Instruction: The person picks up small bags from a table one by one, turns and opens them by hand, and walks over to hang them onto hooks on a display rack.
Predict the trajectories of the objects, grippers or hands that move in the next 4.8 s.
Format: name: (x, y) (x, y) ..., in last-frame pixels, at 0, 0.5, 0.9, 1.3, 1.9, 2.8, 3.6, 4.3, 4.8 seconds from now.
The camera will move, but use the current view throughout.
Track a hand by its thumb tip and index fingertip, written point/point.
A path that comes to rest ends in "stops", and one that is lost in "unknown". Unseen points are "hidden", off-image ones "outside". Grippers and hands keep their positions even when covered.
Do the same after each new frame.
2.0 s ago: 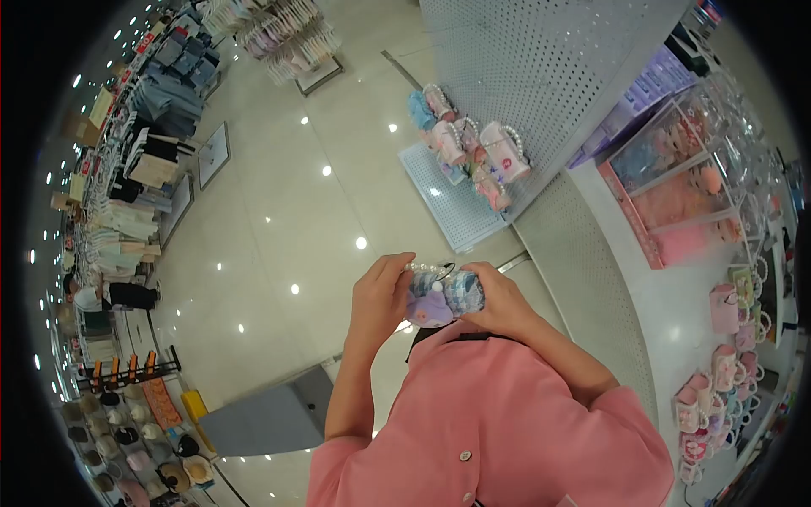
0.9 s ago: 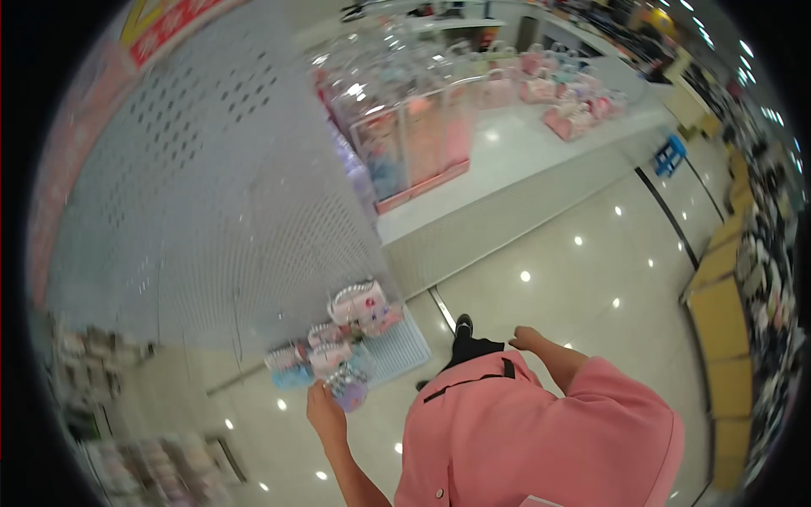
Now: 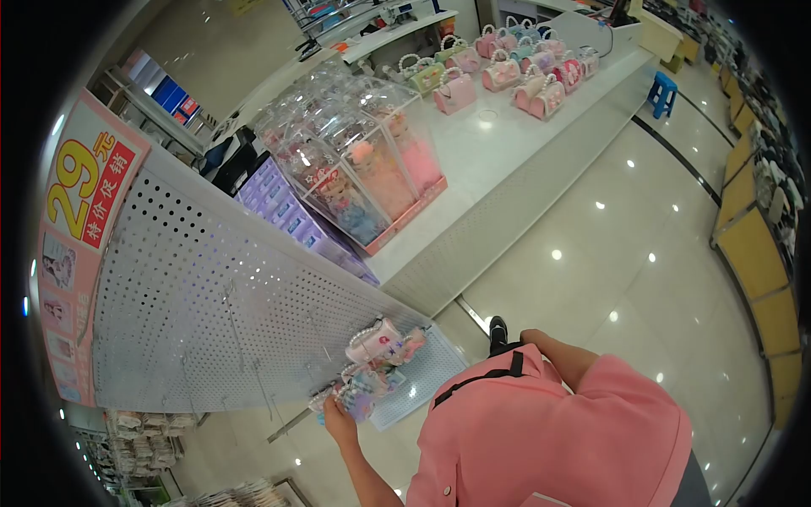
blue plaid bag with purple bow: (355, 398) (343, 404) (339, 395) (337, 382) (336, 373) (328, 379) (328, 379) hidden hidden
left hand: (338, 403)/(334, 397) (324, 412)/(318, 406) (319, 401)/(315, 396) (311, 387)/(308, 381) (306, 377)/(305, 372) (357, 440)/(341, 443) (483, 362)/(472, 362) (491, 123)/(484, 115) (443, 82)/(436, 83)
right hand: (521, 347)/(524, 346) (524, 347)/(527, 345) (526, 347)/(529, 345) (532, 344)/(537, 344) (540, 342)/(545, 342) (542, 352)/(544, 348) (579, 287)/(578, 287) (590, 232)/(595, 236) (536, 125)/(533, 127)

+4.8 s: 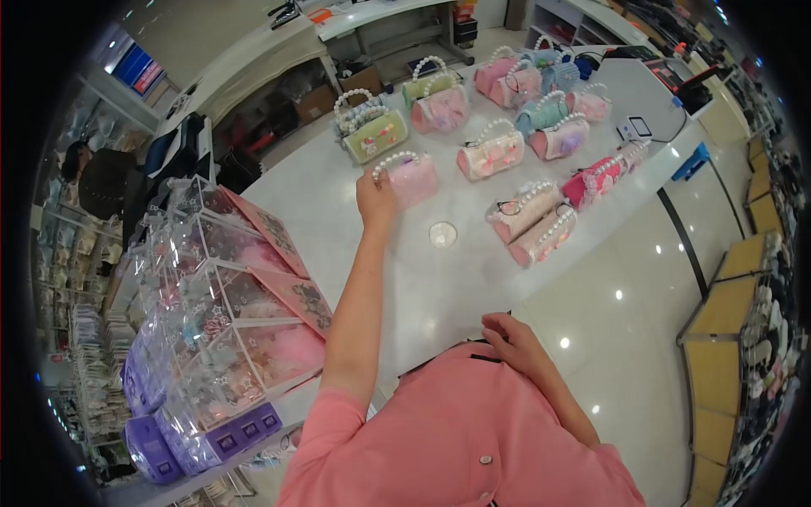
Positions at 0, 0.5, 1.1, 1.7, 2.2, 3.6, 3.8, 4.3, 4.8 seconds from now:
pink bag with bunny doll decoration: (409, 181) (408, 235) (407, 348) (420, 331) (403, 331) (451, 276) (454, 289) (448, 300) (441, 289)
left hand: (383, 172)/(375, 167) (351, 230)/(360, 224) (375, 289)/(396, 285) (410, 267)/(432, 276) (373, 266)/(399, 268) (436, 307)/(395, 268) (421, 302)/(393, 273) (374, 288)/(387, 281) (393, 299)/(383, 283)
right hand: (488, 333)/(487, 320) (499, 289)/(488, 280) (482, 318)/(467, 309) (477, 309)/(468, 301) (453, 310)/(436, 283) (485, 248)/(460, 218) (474, 268)/(455, 248) (471, 265)/(446, 268) (465, 265)/(450, 247)

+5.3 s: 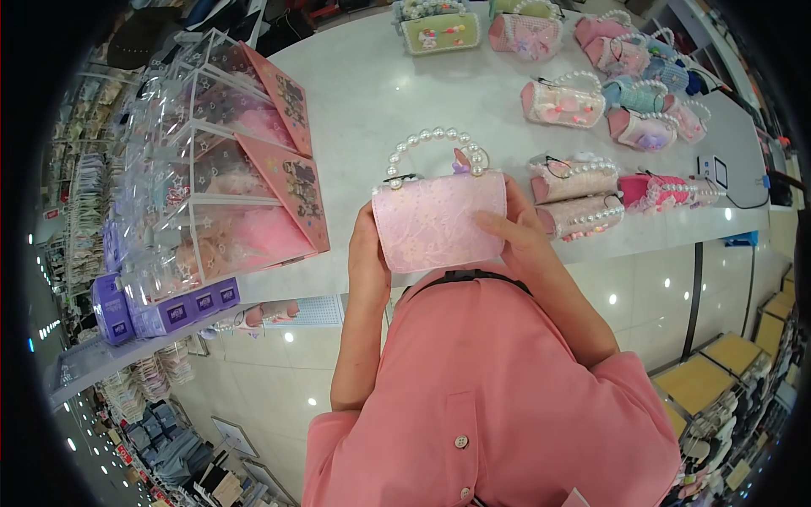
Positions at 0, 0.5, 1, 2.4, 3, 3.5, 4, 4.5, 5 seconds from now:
pink bag with bunny doll decoration: (441, 222) (419, 207) (416, 202) (402, 223) (389, 225) (394, 232) (402, 236) (417, 241) (420, 250)
left hand: (376, 214)/(383, 194) (424, 233)/(401, 207) (446, 271)/(431, 249) (388, 249)/(373, 211) (350, 245)/(366, 214) (351, 250)/(373, 214) (360, 250)/(383, 215) (375, 265)/(395, 226) (372, 268)/(397, 235)
right hand: (478, 216)/(477, 174) (446, 244)/(449, 175) (461, 230)/(448, 179) (448, 232)/(449, 206) (483, 227)/(476, 206) (473, 229)/(461, 211) (483, 223)/(470, 210) (477, 191)/(465, 204) (479, 186)/(468, 183)

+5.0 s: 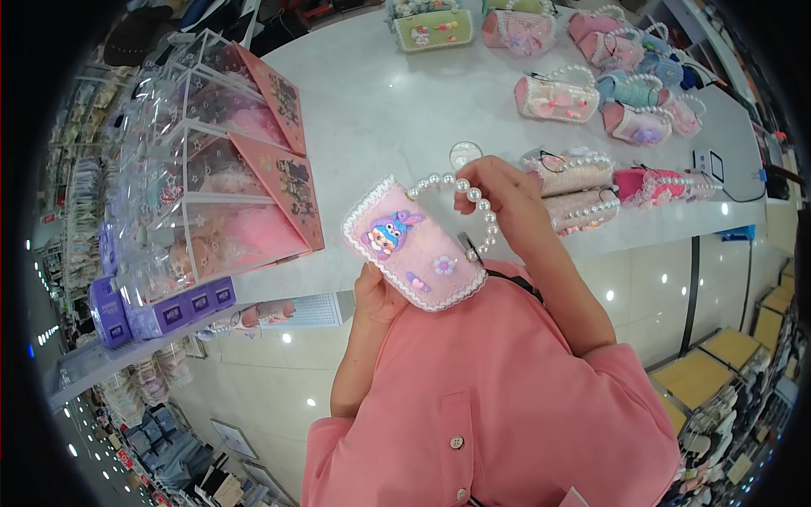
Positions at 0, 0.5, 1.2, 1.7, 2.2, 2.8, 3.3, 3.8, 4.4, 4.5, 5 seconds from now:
pink bag with bunny doll decoration: (413, 246) (399, 255) (381, 254) (382, 255) (386, 256) (386, 253) (388, 252) (398, 253) (411, 251) (415, 255) (380, 309)
left hand: (366, 265)/(391, 231) (344, 264)/(380, 229) (332, 257)/(370, 221) (334, 257)/(372, 225) (336, 260)/(376, 229) (338, 257)/(375, 227) (338, 255)/(377, 227) (350, 256)/(379, 227) (374, 270)/(397, 232) (386, 280)/(401, 239) (381, 335)/(379, 289)
right hand: (472, 180)/(460, 177) (429, 215)/(416, 202) (463, 204)/(445, 197) (476, 205)/(456, 181) (471, 207)/(460, 180) (473, 194)/(471, 192) (472, 192)/(466, 191) (461, 204)/(454, 199) (471, 204)/(451, 213) (474, 204)/(455, 212) (404, 273)/(395, 269)

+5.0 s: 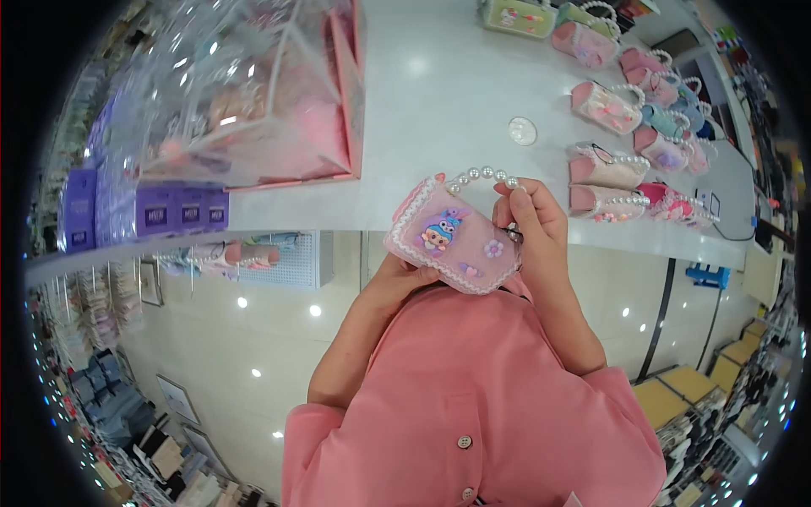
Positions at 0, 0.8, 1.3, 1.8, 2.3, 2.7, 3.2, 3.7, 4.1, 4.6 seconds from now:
pink bag with bunny doll decoration: (452, 237) (422, 362) (326, 412) (249, 415) (182, 322) (177, 301) (178, 287) stops
left hand: (441, 269)/(433, 225) (410, 410)/(414, 366) (315, 444)/(318, 413) (266, 437)/(272, 422) (215, 409)/(221, 398) (187, 381)/(195, 373) (163, 354)/(171, 349) stops
right hand: (515, 192)/(495, 191) (435, 385)/(430, 382) (307, 458)/(306, 449) (237, 444)/(235, 437) (172, 347)/(175, 339) (156, 313)/(160, 306) (155, 296)/(160, 289) (158, 291)/(159, 284) stops

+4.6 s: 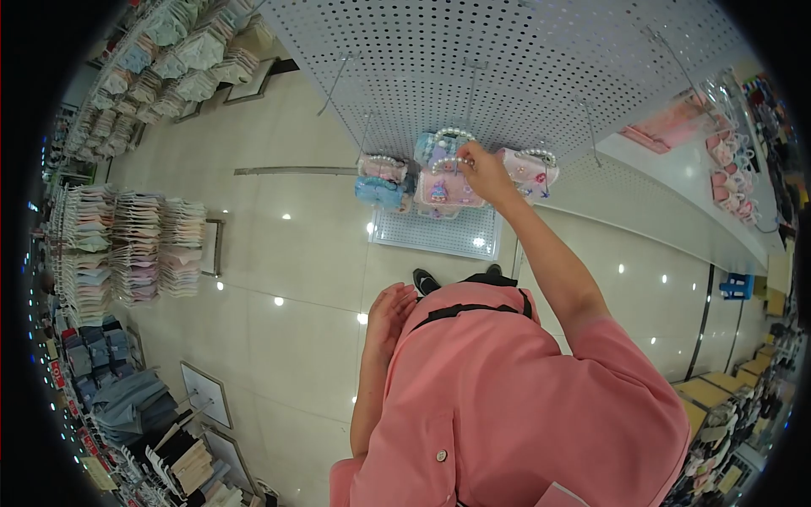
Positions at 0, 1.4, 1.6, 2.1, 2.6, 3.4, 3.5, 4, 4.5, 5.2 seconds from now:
green bag with pearl handle: (690, 93) (690, 93) (690, 93) (690, 93) (690, 93) (690, 93) (690, 93) (691, 94) (691, 111) (700, 164)
left hand: (393, 289)/(401, 285) (506, 265)/(505, 266) (576, 287)/(574, 288) (649, 290)/(643, 294) (697, 233)/(691, 238) (707, 155)/(703, 156) (712, 144)/(706, 143) (701, 92)/(698, 80) (704, 96)/(700, 97) (708, 137)/(705, 141)
right hand: (460, 164)/(462, 155) (554, 347)/(555, 348) (563, 347)/(561, 347) (595, 363)/(595, 355) (603, 347)/(600, 347) (705, 191)/(703, 186) (709, 188)/(706, 183) (712, 181)/(707, 180) (708, 180)/(704, 178) (728, 176)/(718, 165)

